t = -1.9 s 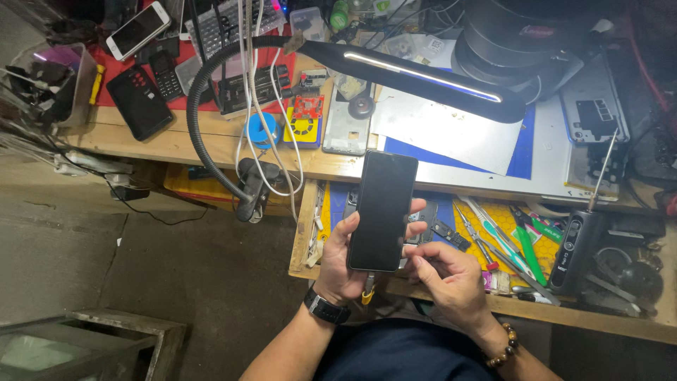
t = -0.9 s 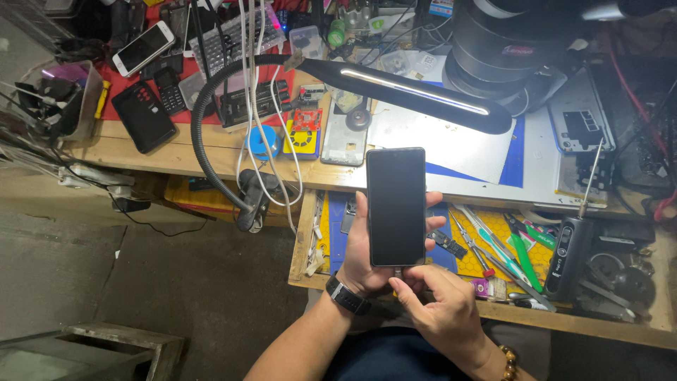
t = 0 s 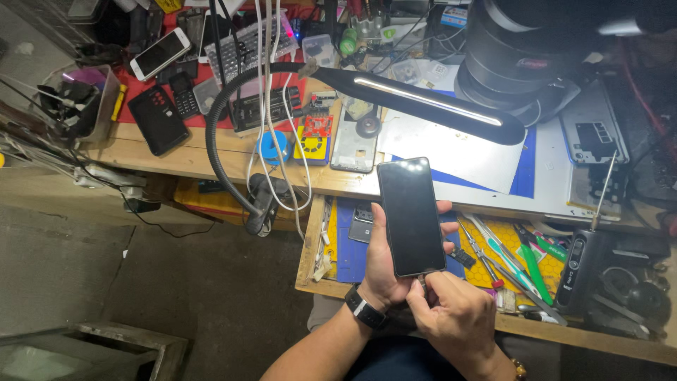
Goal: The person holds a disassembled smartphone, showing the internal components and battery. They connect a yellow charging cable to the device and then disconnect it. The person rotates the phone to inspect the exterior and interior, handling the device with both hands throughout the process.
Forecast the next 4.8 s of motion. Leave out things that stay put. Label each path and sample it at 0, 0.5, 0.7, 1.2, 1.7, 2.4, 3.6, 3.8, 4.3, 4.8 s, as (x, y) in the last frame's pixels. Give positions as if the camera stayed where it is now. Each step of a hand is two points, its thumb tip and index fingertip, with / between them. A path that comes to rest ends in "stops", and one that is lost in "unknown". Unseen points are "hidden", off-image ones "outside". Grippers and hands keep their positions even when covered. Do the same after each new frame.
black smartphone with open back: (411, 217) (394, 200) (400, 202) (409, 208) (405, 207) (413, 214) (412, 228) stops
charging cable with yellow strap: (422, 286) (405, 301) (407, 298) (410, 298) (412, 299) (410, 303) (403, 310) stops
left hand: (368, 201)/(440, 199) (355, 190)/(415, 178) (359, 191)/(422, 182) (365, 196)/(437, 193) (364, 195)/(436, 195) (371, 200)/(447, 213) (373, 207)/(444, 223) stops
right hand: (414, 283)/(427, 290) (416, 295)/(411, 280) (417, 288)/(408, 280) (417, 287)/(408, 279) (419, 285)/(411, 280) (421, 284)/(413, 276) (421, 292)/(415, 283) stops

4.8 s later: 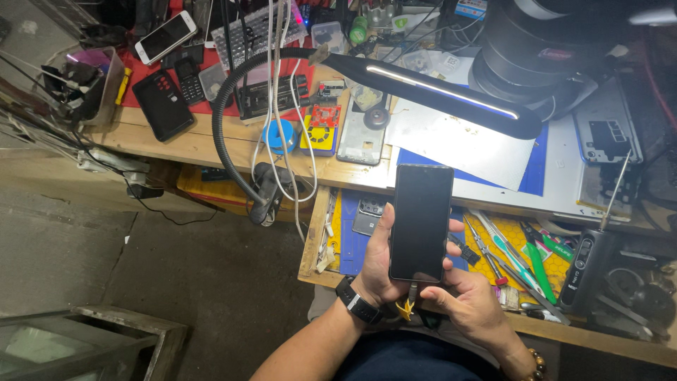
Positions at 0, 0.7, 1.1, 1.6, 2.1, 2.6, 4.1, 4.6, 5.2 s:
black smartphone with open back: (421, 223) (421, 223) (422, 224) (422, 223) (422, 222) (420, 223) (421, 224) (432, 216) (438, 222)
charging cable with yellow strap: (407, 306) (407, 306) (407, 305) (407, 306) (407, 305) (406, 306) (406, 306) (324, 292) (310, 293)
left hand: (383, 202)/(454, 221) (383, 201)/(455, 220) (383, 202)/(454, 221) (384, 202)/(455, 221) (384, 200)/(455, 220) (383, 200)/(455, 221) (387, 205)/(449, 217) (451, 248)/(412, 195) (456, 260)/(404, 197)
right hand: (424, 290)/(419, 280) (424, 290)/(419, 278) (424, 290)/(418, 278) (424, 290)/(417, 280) (425, 289)/(418, 279) (423, 289)/(417, 279) (425, 288)/(418, 278) (473, 267)/(451, 246) (453, 246)/(437, 237)

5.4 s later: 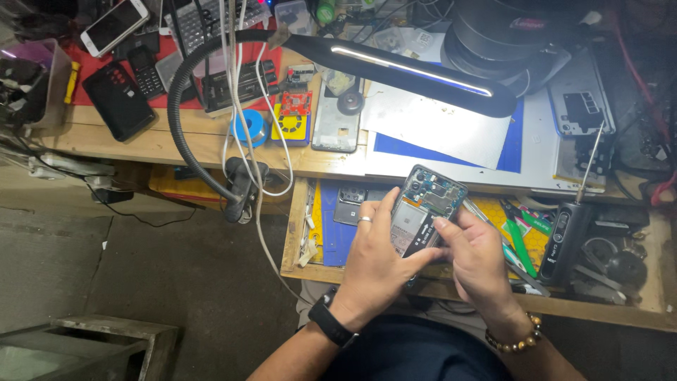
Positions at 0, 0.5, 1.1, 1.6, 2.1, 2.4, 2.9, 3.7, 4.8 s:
black smartphone with open back: (423, 212) (427, 231) (423, 226) (419, 222) (416, 221) (417, 221) (416, 219) stops
charging cable with yellow strap: (294, 293) (378, 307) (381, 307) (379, 307) stops
left hand: (438, 250)/(393, 187) (402, 217)/(402, 192) (399, 225)/(403, 203) (415, 270)/(412, 231) (415, 271)/(411, 227) (415, 272)/(411, 226) (415, 268)/(411, 225) (411, 267)/(407, 218) (410, 266)/(407, 217)
right hand: (441, 220)/(427, 211) (440, 210)/(428, 203) (439, 207)/(427, 198) (435, 201)/(421, 194) (431, 201)/(418, 193) (431, 201)/(419, 193) (430, 198)/(419, 192) (433, 198)/(420, 192) (436, 200)/(422, 197)

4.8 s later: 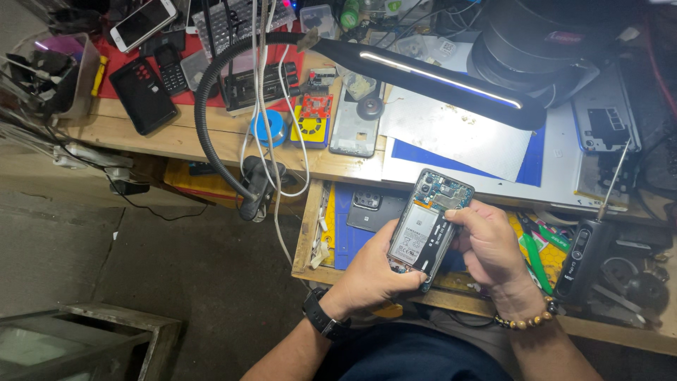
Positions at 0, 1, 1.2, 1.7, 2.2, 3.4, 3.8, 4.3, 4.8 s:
black smartphone with open back: (428, 226) (419, 215) stops
left hand: (424, 277)/(422, 227) (422, 261)/(413, 219) (420, 262)/(412, 220) (420, 263)/(410, 218) (417, 263)/(411, 220) (413, 266)/(415, 224) (418, 265)/(416, 226) (418, 266)/(413, 222) (410, 257)/(390, 202)
right hand: (452, 211)/(438, 207) (426, 264)/(424, 254) (424, 265)/(423, 255) (425, 265)/(424, 255) (429, 264)/(426, 253) (430, 265)/(428, 254) (429, 264)/(427, 252) (428, 262)/(426, 253) (425, 259)/(423, 247)

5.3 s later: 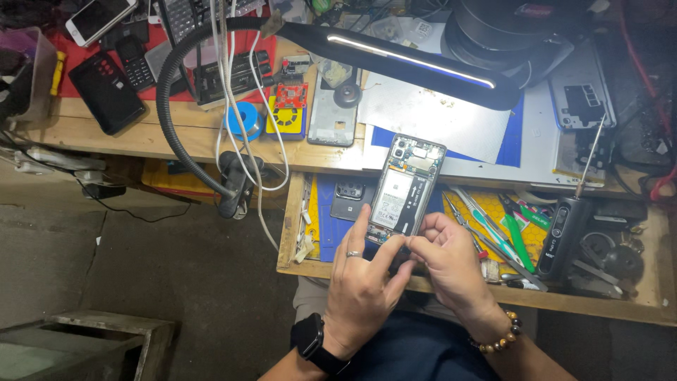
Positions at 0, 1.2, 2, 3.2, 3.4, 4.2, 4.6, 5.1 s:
black smartphone with open back: (405, 193) (389, 173) (362, 169) (377, 180) (388, 187) (382, 178) (375, 178) (380, 176)
charging cable with yellow strap: hidden (271, 235) (319, 246) (325, 253) (331, 258) (336, 254) (333, 255) (340, 255)
left hand: (410, 266)/(401, 234) (371, 233)/(367, 213) (309, 203)/(329, 202) (320, 215)/(330, 221) (326, 220)/(338, 220) (323, 209)/(362, 204) (320, 210)/(359, 205) (329, 220)/(348, 214)
right hand: (408, 235)/(409, 226) (419, 230)/(406, 223) (408, 242)/(398, 238) (408, 219)/(401, 200) (408, 207)/(408, 186) (396, 206)/(407, 180) (388, 212)/(398, 185) (393, 208)/(400, 185)

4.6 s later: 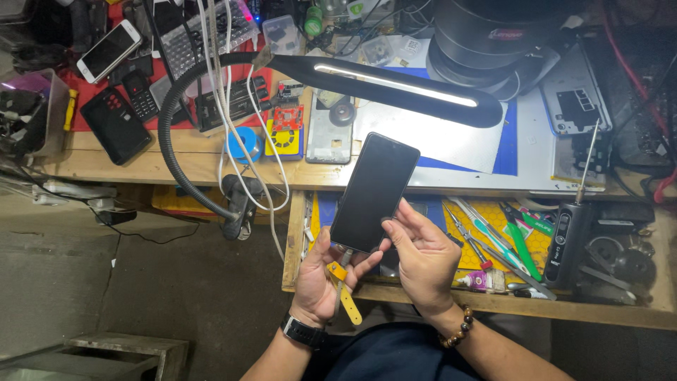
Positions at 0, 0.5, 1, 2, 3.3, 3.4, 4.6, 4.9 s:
left hand: (322, 227)/(360, 220) (331, 237)/(350, 231) (334, 234)/(345, 243) (338, 234)/(347, 236) (336, 231)/(345, 235) (336, 230)/(345, 235) (335, 225)/(356, 223) (334, 226)/(351, 229)

